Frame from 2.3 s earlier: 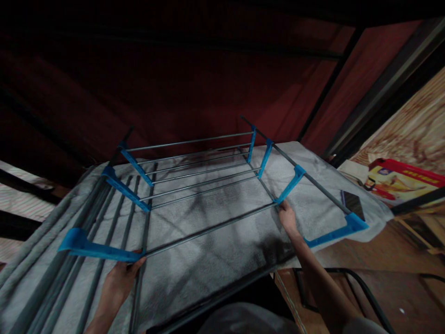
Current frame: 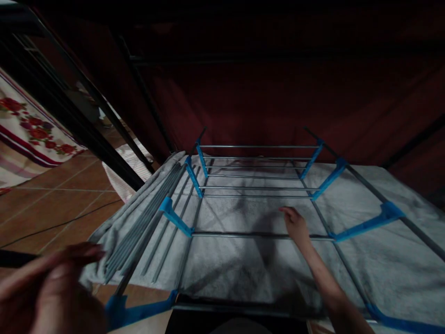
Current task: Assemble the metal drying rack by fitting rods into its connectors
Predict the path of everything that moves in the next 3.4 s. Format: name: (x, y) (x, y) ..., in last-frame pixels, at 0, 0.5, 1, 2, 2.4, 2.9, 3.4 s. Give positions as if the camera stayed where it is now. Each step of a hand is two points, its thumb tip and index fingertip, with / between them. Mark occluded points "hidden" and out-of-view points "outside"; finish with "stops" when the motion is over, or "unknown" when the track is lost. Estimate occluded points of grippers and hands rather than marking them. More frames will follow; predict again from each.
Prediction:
right hand: (286, 217)/(277, 212) (242, 203)/(236, 196) (231, 198)/(227, 197) (218, 198)/(215, 197) (219, 196)/(214, 195) (216, 198)/(214, 198) (215, 198)/(213, 199)

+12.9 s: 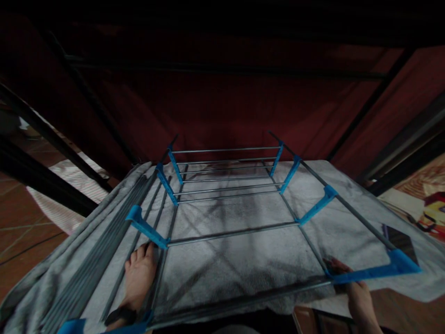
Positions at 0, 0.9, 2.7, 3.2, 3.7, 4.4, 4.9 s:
gray metal rod: hidden hidden (83, 210) (189, 222) (224, 255) (238, 268) (242, 257)
left hand: (147, 256)/(152, 246) (148, 251)/(148, 244) (66, 257)/(62, 263) (129, 324)/(133, 286) (211, 265)/(216, 260) (221, 281)/(220, 281) (222, 274)/(222, 270)

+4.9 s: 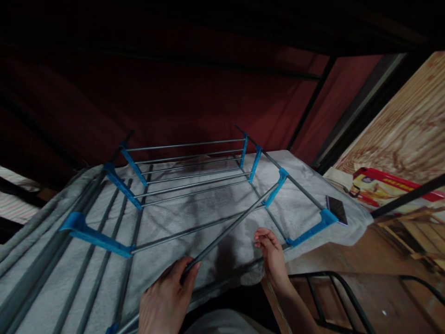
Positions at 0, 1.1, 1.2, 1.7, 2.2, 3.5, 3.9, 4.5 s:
gray metal rod: (212, 245) (210, 225) (210, 225) (207, 221) (204, 215) (202, 203) (208, 201) (201, 203)
left hand: (192, 265)/(192, 261) (193, 240)/(193, 236) (193, 239)/(193, 236) (192, 232)/(191, 230) (192, 226)/(191, 221) (188, 213)/(193, 205) (193, 210)/(199, 206) (194, 215)/(198, 202)
right hand: (260, 235)/(260, 233) (254, 203)/(255, 202) (254, 203)/(254, 201) (251, 199)/(251, 196) (252, 197)/(252, 194) (226, 208)/(222, 208) (168, 210)/(146, 211) (98, 235)/(99, 231)

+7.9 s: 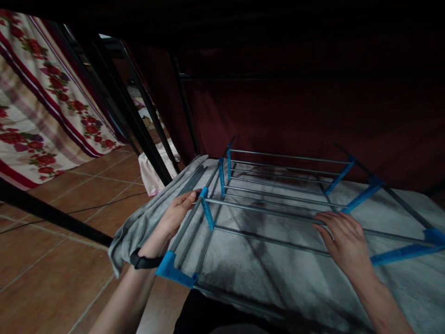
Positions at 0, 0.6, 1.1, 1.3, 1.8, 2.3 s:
gray metal rod: hidden hidden (178, 204) (178, 206) (178, 187) (215, 175)
right hand: (317, 229)/(316, 220) (286, 267)/(277, 261) (282, 263)/(278, 260) (282, 263)/(278, 260) (283, 262)/(277, 260) (285, 264)/(276, 258)

